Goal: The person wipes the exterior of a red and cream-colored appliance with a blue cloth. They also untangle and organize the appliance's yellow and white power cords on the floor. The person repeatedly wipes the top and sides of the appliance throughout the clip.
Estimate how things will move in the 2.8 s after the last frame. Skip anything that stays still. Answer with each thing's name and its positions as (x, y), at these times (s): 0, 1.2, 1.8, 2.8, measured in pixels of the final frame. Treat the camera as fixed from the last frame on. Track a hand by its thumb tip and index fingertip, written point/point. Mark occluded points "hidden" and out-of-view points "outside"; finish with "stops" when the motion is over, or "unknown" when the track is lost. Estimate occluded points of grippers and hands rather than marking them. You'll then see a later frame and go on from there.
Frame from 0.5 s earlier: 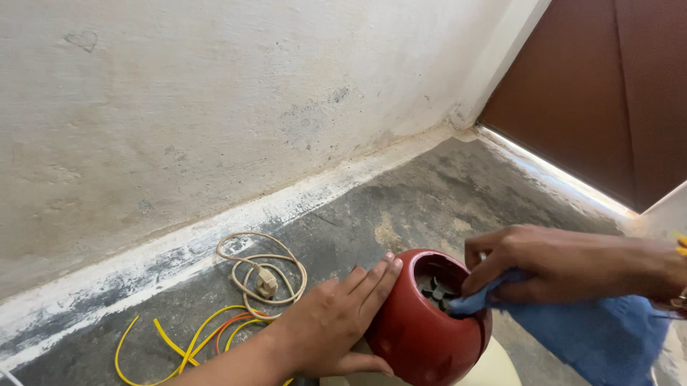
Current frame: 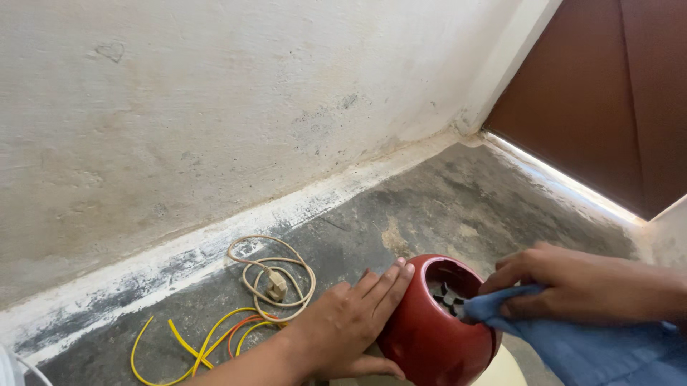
blue cloth: (585, 345) (474, 380) outside outside
red and cream mixer base: (440, 330) (438, 332) (438, 344) (431, 336)
left hand: (405, 381)/(399, 268) (493, 290)/(446, 261) (498, 292)/(475, 267) (478, 306)/(432, 275)
right hand: (497, 309)/(484, 305) (445, 315)/(440, 305) outside (480, 335)/(452, 316)

